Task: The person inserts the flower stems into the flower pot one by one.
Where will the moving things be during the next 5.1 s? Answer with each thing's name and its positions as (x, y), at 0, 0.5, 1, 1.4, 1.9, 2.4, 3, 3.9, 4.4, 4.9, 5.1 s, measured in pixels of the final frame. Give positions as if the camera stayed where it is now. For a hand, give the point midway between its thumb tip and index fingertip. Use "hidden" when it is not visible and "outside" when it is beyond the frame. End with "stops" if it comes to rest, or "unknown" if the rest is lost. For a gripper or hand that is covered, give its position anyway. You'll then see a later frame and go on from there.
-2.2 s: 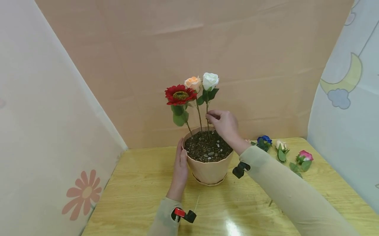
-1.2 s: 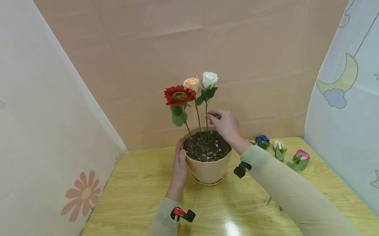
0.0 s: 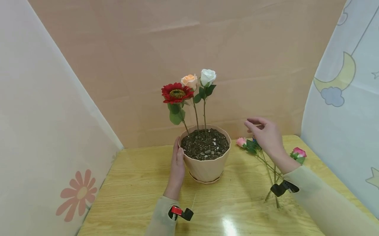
light pink rose: (258, 156) (258, 156) (258, 156) (258, 156) (258, 156) (258, 156) (265, 154) (268, 150) (266, 141) (265, 132) (266, 130)
right hand: (249, 121) (265, 133) (270, 146) (272, 151) (271, 157) (271, 159) (267, 163) (268, 157) (266, 147) (263, 138) (262, 136)

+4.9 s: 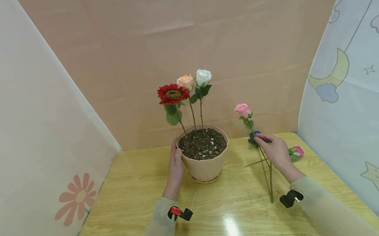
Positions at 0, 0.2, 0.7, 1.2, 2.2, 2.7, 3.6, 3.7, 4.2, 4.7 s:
light pink rose: (252, 130) (252, 129) (250, 116) (244, 92) (217, 92) (214, 97) stops
right hand: (260, 137) (259, 134) (253, 123) (243, 103) (218, 103) (216, 107) (215, 111) (215, 111) (215, 113) (217, 111)

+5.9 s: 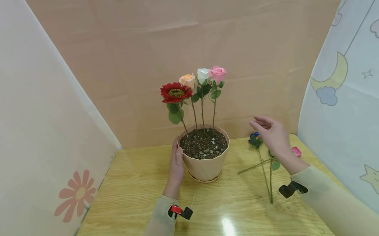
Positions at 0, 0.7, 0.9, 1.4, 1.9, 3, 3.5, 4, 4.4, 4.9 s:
right hand: (256, 120) (278, 134) (281, 138) (286, 146) (284, 155) (279, 159) (278, 159) (274, 159) (276, 162) (282, 159)

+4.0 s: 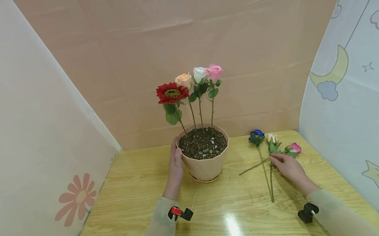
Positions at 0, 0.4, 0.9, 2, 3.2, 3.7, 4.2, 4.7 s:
magenta rose: (275, 156) (277, 160) (280, 154) (273, 121) (240, 87) (223, 94) (199, 97) (193, 103)
right hand: (275, 157) (277, 160) (283, 157) (276, 126) (241, 98) (226, 105) (205, 107) (198, 111)

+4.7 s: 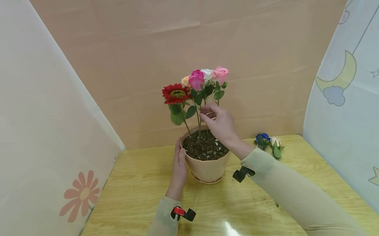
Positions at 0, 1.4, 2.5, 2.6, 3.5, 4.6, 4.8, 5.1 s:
right hand: (203, 112) (200, 127) (198, 129) (198, 129) (210, 125) (271, 136) (275, 141) (278, 148)

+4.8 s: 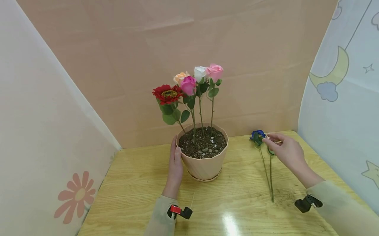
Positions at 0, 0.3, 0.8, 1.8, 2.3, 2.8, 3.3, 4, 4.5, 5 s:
pale peach rose: (271, 161) (271, 161) (271, 161) (271, 160) (273, 160) (277, 154) (269, 140) (259, 119) (248, 98) (230, 85)
right hand: (270, 138) (273, 145) (276, 156) (277, 161) (280, 162) (283, 157) (274, 146) (261, 131) (247, 116) (229, 105)

